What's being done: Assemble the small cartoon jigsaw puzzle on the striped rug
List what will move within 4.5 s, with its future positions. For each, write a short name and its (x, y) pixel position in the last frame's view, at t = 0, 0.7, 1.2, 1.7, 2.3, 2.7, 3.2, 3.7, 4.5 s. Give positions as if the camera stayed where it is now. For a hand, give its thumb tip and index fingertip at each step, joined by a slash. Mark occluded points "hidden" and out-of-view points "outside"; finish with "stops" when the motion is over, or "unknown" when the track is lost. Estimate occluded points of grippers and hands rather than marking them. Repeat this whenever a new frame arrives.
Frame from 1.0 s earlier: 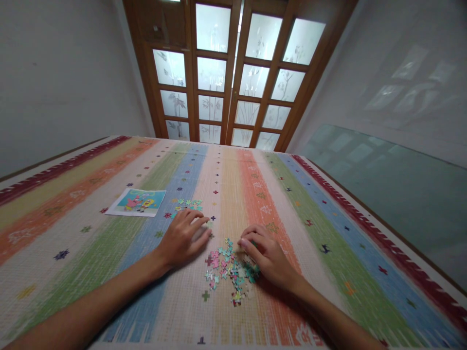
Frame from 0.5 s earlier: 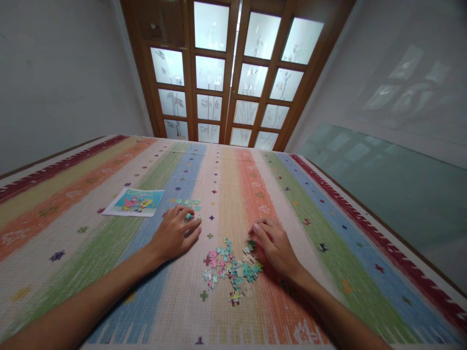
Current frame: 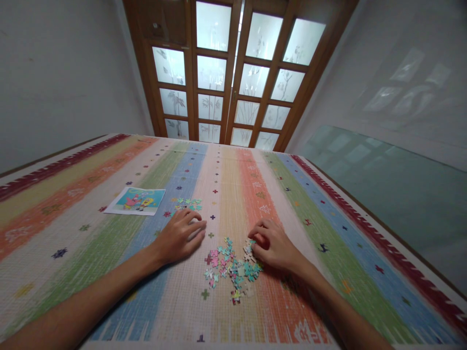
pale turquoise jigsaw piece: (248, 249) (247, 247) (242, 246) (229, 262) (184, 218) (168, 223) stops
pale green jigsaw piece: hidden hidden hidden hidden hidden hidden hidden (227, 262) (213, 246)
left hand: (203, 231)/(207, 228) (221, 267)/(235, 258) (220, 261)/(232, 252) (224, 266)/(232, 262) (184, 220)/(185, 219) (166, 226)/(167, 225) (177, 226)/(176, 227) (228, 276)/(225, 267) (223, 260)/(222, 259)
right hand: (256, 244)/(251, 243) (254, 248)/(246, 246) (245, 246)/(243, 248) (231, 267)/(230, 263) (237, 252)/(235, 252) (239, 251)/(238, 253) (239, 252)/(235, 254) (237, 262)/(227, 263) (236, 264)/(226, 264)

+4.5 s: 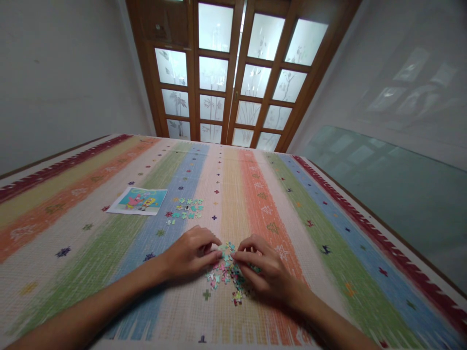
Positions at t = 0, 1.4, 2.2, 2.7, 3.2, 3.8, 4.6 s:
pale green jigsaw piece: (215, 247) (179, 222) stops
turquoise jigsaw piece: hidden (252, 242) (250, 237) (246, 231) (230, 233) (226, 230) (190, 223)
left hand: (225, 260)/(224, 260) (181, 224)/(179, 226) (199, 240)/(195, 246) (205, 247)/(203, 253) (215, 261)/(223, 249) (220, 271)/(230, 244) (208, 238)/(193, 244)
right hand: (238, 265)/(227, 265) (259, 244)/(258, 244) (254, 241)/(253, 240) (252, 232)/(254, 240) (238, 248)/(230, 238) (250, 259)/(250, 259) (251, 239)/(251, 246)

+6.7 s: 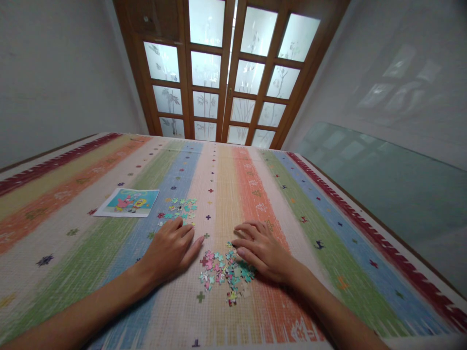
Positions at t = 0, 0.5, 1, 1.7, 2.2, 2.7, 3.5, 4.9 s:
light blue jigsaw piece: hidden hidden (250, 257) (246, 249) (223, 246) (195, 239) (158, 231) (160, 232)
left hand: (202, 240)/(195, 243) (203, 247)/(207, 244) (210, 267)/(222, 265) (210, 267)/(224, 262) (212, 267)/(228, 253) (200, 248)/(202, 248) (144, 236)/(161, 236) (210, 262)/(223, 256)
right hand: (239, 251)/(231, 248) (251, 246)/(244, 253) (253, 255)/(252, 258) (249, 247)/(250, 251) (234, 252)/(223, 255) (240, 244)/(232, 248) (243, 241)/(236, 246) (245, 252)/(235, 261)

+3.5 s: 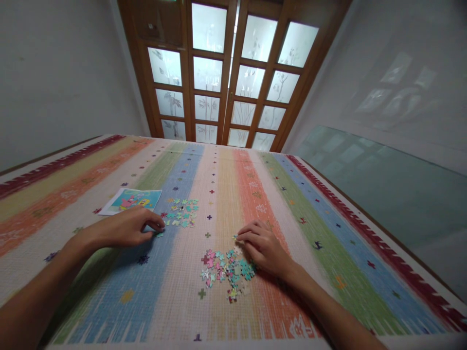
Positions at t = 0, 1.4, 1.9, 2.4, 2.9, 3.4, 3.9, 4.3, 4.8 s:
aqua jigsaw piece: hidden hidden hidden hidden (237, 263) (233, 264) (237, 258) (231, 253) (232, 245)
left hand: (147, 235)/(163, 234) (211, 260)/(224, 255) (211, 256)/(215, 257) (212, 266)/(227, 255) (214, 270)/(227, 266) (215, 274)/(230, 268) (218, 290)/(238, 275) (216, 279)/(232, 264) (217, 293)/(236, 264)
right hand: (243, 240)/(236, 245) (245, 252)/(235, 260) (241, 246)/(237, 247) (237, 259)/(236, 262) (236, 269)/(237, 263) (239, 261)/(237, 265) (242, 257)/(240, 261) (235, 251)/(235, 253) (239, 260)/(241, 260)

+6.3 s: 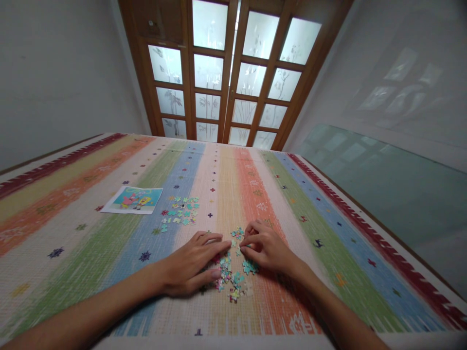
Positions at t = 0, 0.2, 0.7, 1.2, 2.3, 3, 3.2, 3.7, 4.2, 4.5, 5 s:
left hand: (222, 278)/(235, 247) (224, 279)/(236, 249) (207, 233)/(211, 218) (210, 219)/(207, 208) (214, 234)/(214, 223) (212, 230)/(209, 218) (213, 231)/(212, 221) (240, 302)/(252, 280) (235, 283)/(244, 269) (234, 285)/(242, 274) (230, 262)/(236, 255)
right hand: (244, 248)/(241, 252) (244, 251)/(242, 255) (241, 253)/(240, 259) (241, 253)/(240, 259) (243, 239)/(236, 241) (255, 236)/(247, 238) (251, 250)/(246, 251) (248, 257)/(247, 254) (249, 269)/(248, 260) (249, 268)/(247, 266) (241, 247)/(237, 253)

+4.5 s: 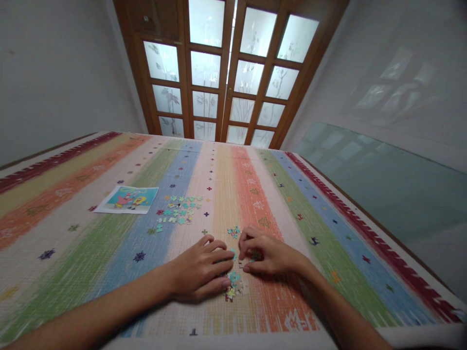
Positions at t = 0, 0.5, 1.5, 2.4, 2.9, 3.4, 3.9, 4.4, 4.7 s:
pink and white jigsaw piece: (242, 263) (243, 256) (245, 242) hidden hidden hidden hidden hidden hidden
left hand: (230, 285)/(238, 273) (226, 261)/(232, 254) (213, 233)/(204, 230) unknown
right hand: (245, 267)/(243, 265) (237, 246)/(233, 252) (260, 253)/(253, 255) (258, 254)/(255, 253) (246, 249)/(244, 253) (259, 263)/(251, 258) (258, 262)/(252, 262) (261, 260)/(258, 258) (261, 264)/(260, 257)

